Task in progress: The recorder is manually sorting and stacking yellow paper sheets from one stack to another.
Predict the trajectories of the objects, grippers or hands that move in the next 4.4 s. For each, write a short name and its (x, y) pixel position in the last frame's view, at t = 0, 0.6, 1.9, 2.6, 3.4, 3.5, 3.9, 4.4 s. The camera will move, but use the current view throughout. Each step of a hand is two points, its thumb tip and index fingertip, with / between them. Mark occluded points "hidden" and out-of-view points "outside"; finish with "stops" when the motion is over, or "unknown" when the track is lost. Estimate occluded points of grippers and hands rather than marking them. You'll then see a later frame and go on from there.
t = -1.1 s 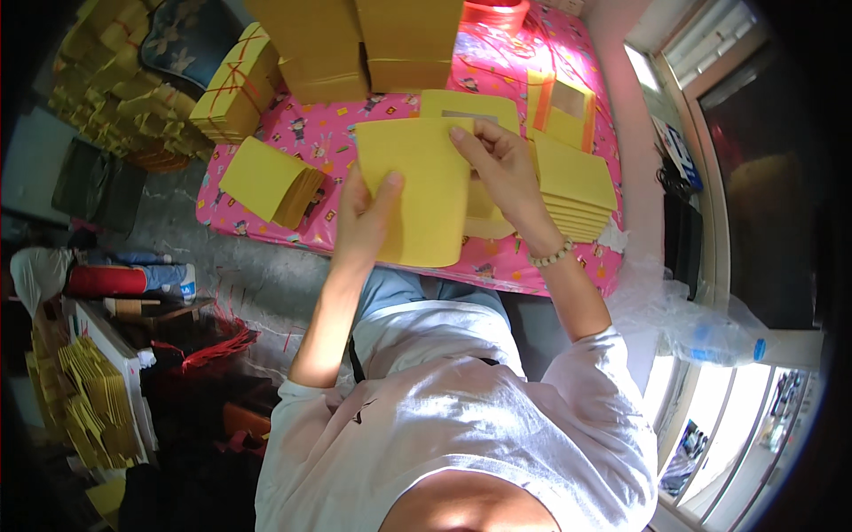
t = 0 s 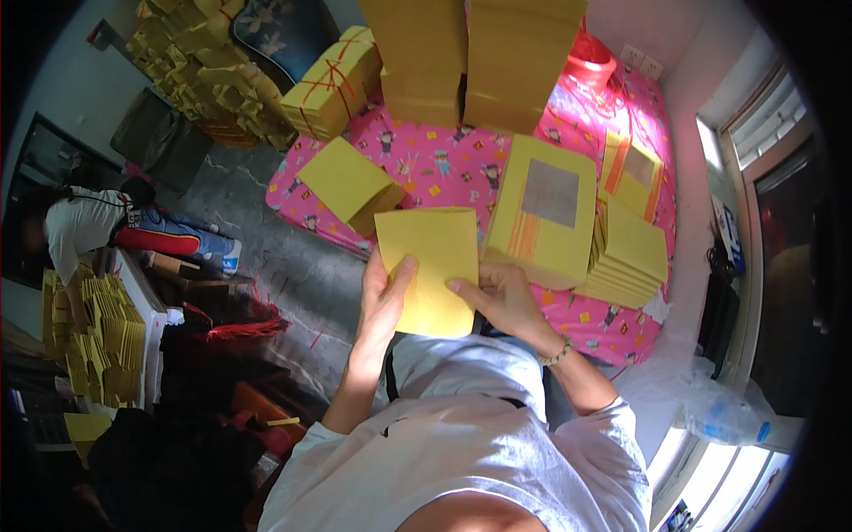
folded yellow paper sheet: (430, 270) (372, 241) (337, 177) (350, 184) (332, 181) stops
left hand: (412, 259)/(411, 234) (362, 238)/(355, 216) (325, 185)/(329, 179) (343, 186)/(328, 185) (339, 205)/(311, 201) (336, 206)/(309, 202) (326, 204)/(304, 201) (322, 132)/(308, 119)
right hand: (454, 285)/(455, 289) (432, 275)/(437, 280) (355, 152)/(363, 152) (363, 163)/(383, 163) (349, 180)/(367, 188) (346, 180)/(367, 186) (376, 165)/(394, 157) (441, 61)/(439, 33)

